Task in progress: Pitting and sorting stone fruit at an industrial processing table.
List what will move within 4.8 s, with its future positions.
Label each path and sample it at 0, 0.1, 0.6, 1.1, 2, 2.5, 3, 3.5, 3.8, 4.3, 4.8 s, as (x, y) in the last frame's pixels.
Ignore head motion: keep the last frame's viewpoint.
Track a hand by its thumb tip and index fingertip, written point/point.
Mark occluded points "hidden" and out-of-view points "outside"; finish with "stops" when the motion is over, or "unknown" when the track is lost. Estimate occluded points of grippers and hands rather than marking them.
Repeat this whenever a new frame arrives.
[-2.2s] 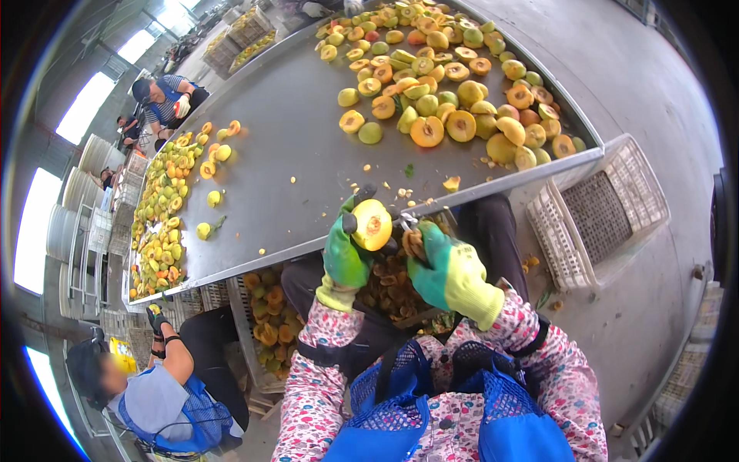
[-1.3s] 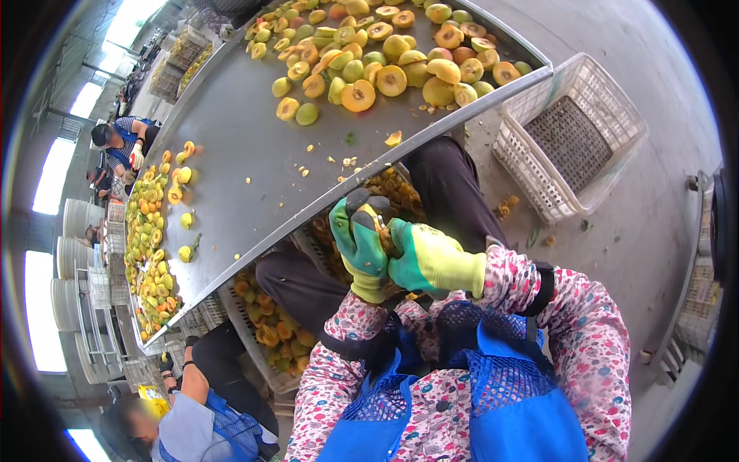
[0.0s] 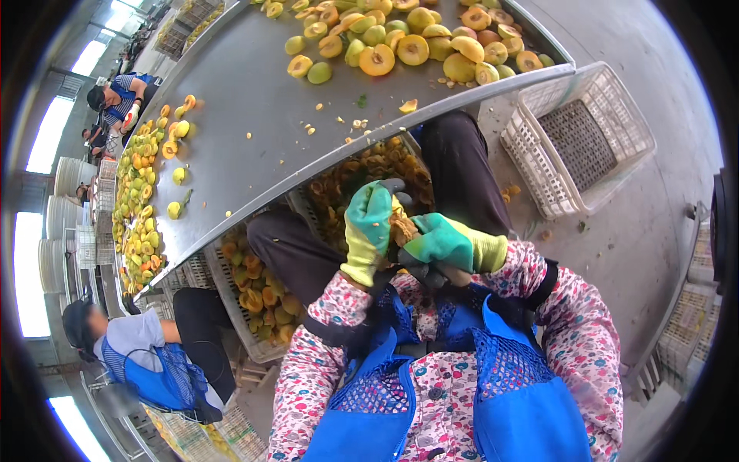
small metal pitting knife: (400, 219) (391, 218) (378, 206) (404, 201) (400, 190) (394, 203) (386, 217) (402, 264) (365, 252) (386, 254) (366, 246)
yellow-green peach half: (354, 53) (354, 53) (354, 53) (354, 56) (387, 175) (386, 185) (386, 202) (400, 252) (358, 238) (374, 253) (360, 236)
left hand: (384, 189)/(398, 184) (363, 183)/(372, 176) (226, 236)/(217, 231) (382, 76)/(376, 57) (371, 168)/(376, 155) (373, 161)/(389, 163) (369, 184)/(385, 175) (396, 241)/(402, 229) (340, 230)/(343, 218) (367, 231)/(382, 227) (343, 226)/(354, 219)
right hand: (408, 257)/(407, 264) (399, 252)/(400, 260) (383, 225)/(378, 231) (403, 215)/(409, 228) (405, 217)/(414, 194) (411, 238)/(410, 209) (409, 259)/(413, 265) (422, 291)/(426, 290) (375, 282)/(369, 279) (404, 277)/(408, 266) (374, 270)/(373, 270)

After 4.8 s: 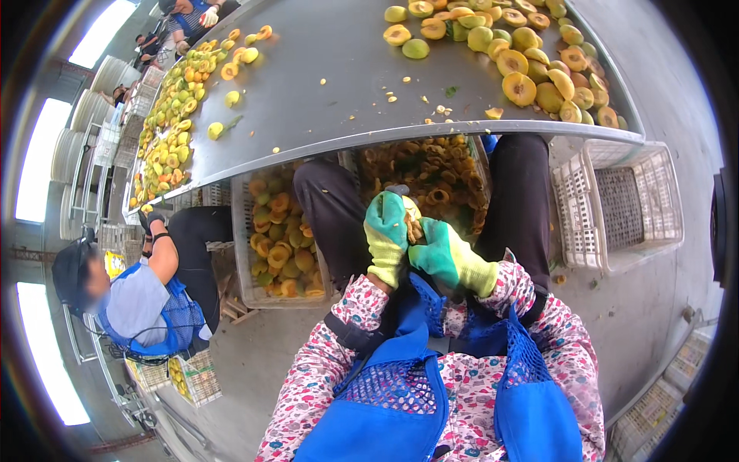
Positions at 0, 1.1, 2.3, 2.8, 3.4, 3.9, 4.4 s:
small metal pitting knife: (413, 226) (445, 196) hidden (474, 160) (447, 160) (446, 160) hidden
yellow-green peach half: (410, 215) (395, 206) hidden hidden hidden hidden hidden
orange-yellow peach half: (518, 89) (518, 89) (518, 101) (423, 107) (422, 151) (431, 154) (457, 140)
left hand: (396, 200)/(407, 197) (396, 203)/(401, 195) (514, 109)/(515, 78) (417, 95)/(438, 101) (404, 145)/(407, 135) (421, 168)/(413, 138) (444, 114)/(456, 110)
right hand: (414, 252)/(411, 252) (445, 219)/(445, 217) (440, 224)/(437, 226) (468, 181)/(465, 173) (451, 194)/(457, 167) (444, 208)/(451, 179) (464, 194)/(468, 166)

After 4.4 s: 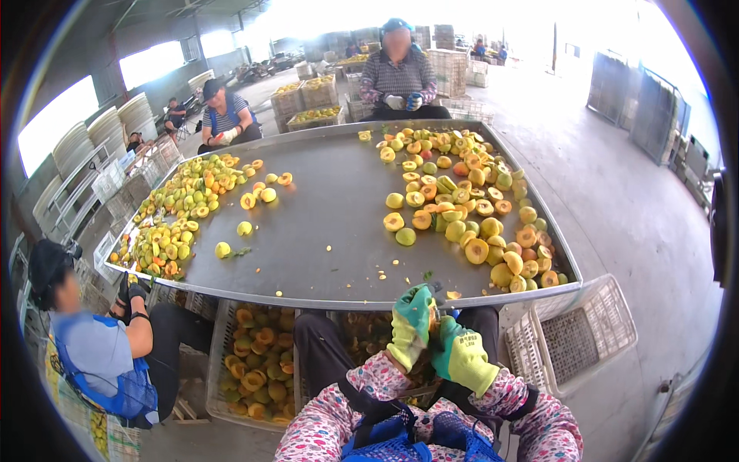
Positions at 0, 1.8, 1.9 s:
left hand: (425, 293)/(434, 291) (422, 324)/(428, 317) (421, 324)/(428, 317)
right hand: (433, 350)/(438, 331) (423, 373)/(422, 364) (426, 373)/(425, 364)

